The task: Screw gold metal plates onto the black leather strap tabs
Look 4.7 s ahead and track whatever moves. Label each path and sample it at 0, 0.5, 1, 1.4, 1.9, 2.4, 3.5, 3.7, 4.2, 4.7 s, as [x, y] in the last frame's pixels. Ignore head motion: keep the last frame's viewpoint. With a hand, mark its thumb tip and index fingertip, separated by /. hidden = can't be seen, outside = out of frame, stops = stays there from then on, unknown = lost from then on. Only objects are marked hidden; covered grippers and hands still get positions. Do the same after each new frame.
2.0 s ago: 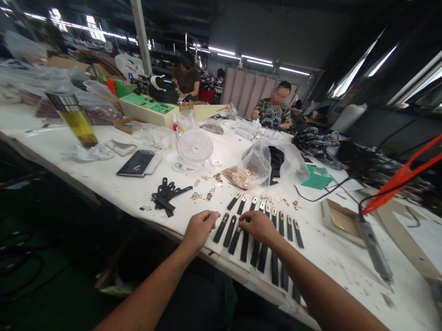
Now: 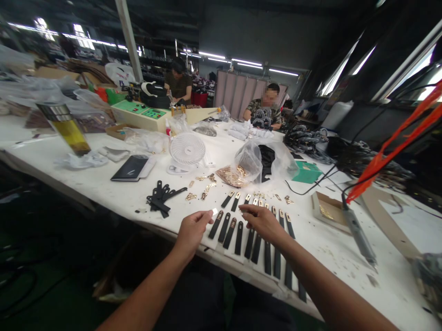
gold metal plate: [243, 216] [241, 225] stops
gold metal plate: [215, 211] [213, 214] [213, 214] [215, 214] [217, 232] [222, 229] [259, 221] [253, 227] stops
left hand: [213, 211]/[211, 224] [211, 213]/[208, 225] [212, 213]/[210, 225] [213, 216]/[214, 221] [220, 239]/[221, 235] [226, 235]/[218, 231] [222, 209]/[219, 216] [214, 207]/[212, 212] [215, 210]/[213, 213] [196, 197]/[206, 202]
right hand: [243, 215]/[238, 211] [243, 219]/[242, 221] [243, 222]/[241, 224] [238, 215]/[237, 216] [216, 234]/[219, 236] [218, 236]/[217, 230] [260, 216]/[260, 223] [256, 221]/[255, 227] [254, 223]/[255, 226] [251, 222]/[251, 223]

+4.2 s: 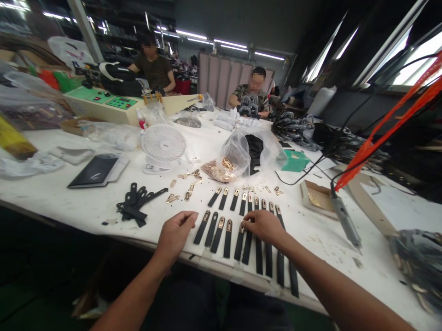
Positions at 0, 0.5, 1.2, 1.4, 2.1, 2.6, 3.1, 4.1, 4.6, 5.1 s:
gold metal plate: hidden hidden hidden hidden [257, 244] [253, 236] [251, 230] stops
gold metal plate: hidden hidden hidden hidden hidden hidden hidden [195, 242] [236, 253] [275, 230]
left hand: [198, 214]/[197, 217] [172, 203]/[188, 205] [212, 236]/[223, 231] [221, 235]/[233, 231] [264, 248]/[255, 245] [258, 237]/[249, 232] [203, 216]/[198, 216] [216, 236]/[211, 231] [231, 258]/[237, 235] [203, 219]/[198, 212]
right hand: [243, 222]/[245, 224] [240, 223]/[239, 223] [223, 281]/[221, 272] [231, 276]/[224, 269] [257, 254]/[255, 264] [258, 234]/[254, 235] [256, 225]/[254, 229] [250, 222]/[248, 228] [234, 270]/[226, 257] [275, 226]/[270, 227]

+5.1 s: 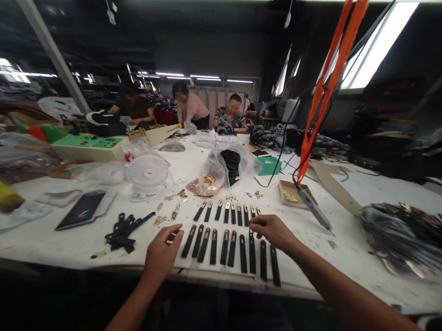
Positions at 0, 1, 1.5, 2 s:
gold metal plate: [251, 230] [244, 239] stops
right hand: [251, 226]/[248, 228] [243, 234]/[242, 235] [242, 233]/[242, 235] [243, 239]/[243, 231]

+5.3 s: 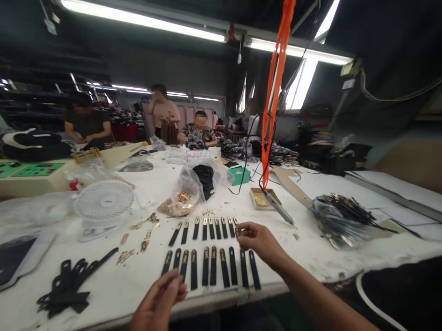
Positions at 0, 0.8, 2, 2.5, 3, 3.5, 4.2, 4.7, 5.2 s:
gold metal plate: [238, 232] outside [255, 322] [256, 297] [255, 252] stops
gold metal plate: hidden hidden hidden hidden hidden hidden [246, 304] [245, 291] [249, 295]
left hand: [179, 278]/[175, 273] [255, 325]/[262, 323] [258, 314]/outside [257, 296]/[258, 330] [250, 307]/[261, 325] [250, 301]/[260, 322] [253, 306]/[253, 312] [244, 294]/[242, 312] [252, 306]/[255, 313]
right hand: [239, 239]/[235, 230] outside [262, 325]/outside [258, 285]/[256, 292] [253, 246]/[251, 249] [252, 247]/[251, 250] [255, 246]/[253, 248] [251, 300]/[249, 307] [251, 293]/[253, 308]

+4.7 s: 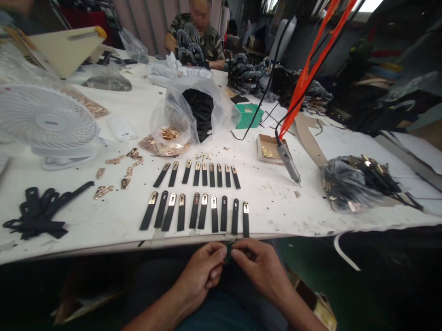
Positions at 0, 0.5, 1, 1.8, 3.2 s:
gold metal plate: [229, 247] [233, 255] [238, 204] [233, 205] [231, 207]
gold metal plate: hidden hidden hidden [217, 262] [216, 252]
left hand: [228, 248]/[223, 256] [234, 260]/[236, 263] [231, 260]/[232, 256] [226, 265]/[229, 256] [217, 249]/[217, 262]
right hand: [234, 251]/[230, 254] [235, 249]/[235, 256] [239, 203]/[238, 204] [238, 198]/[238, 197] [224, 254]/[215, 256]

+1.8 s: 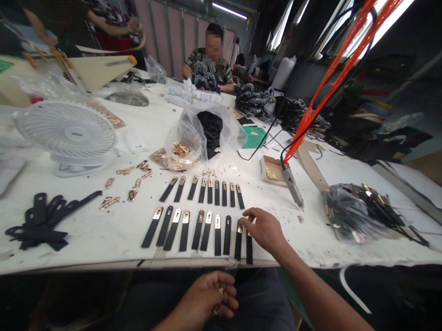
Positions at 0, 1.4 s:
gold metal plate: [220, 290] [223, 279]
left hand: [231, 295]/[233, 283] [225, 275]/[222, 291]
right hand: [244, 219]/[244, 217] [230, 281]/[221, 283]

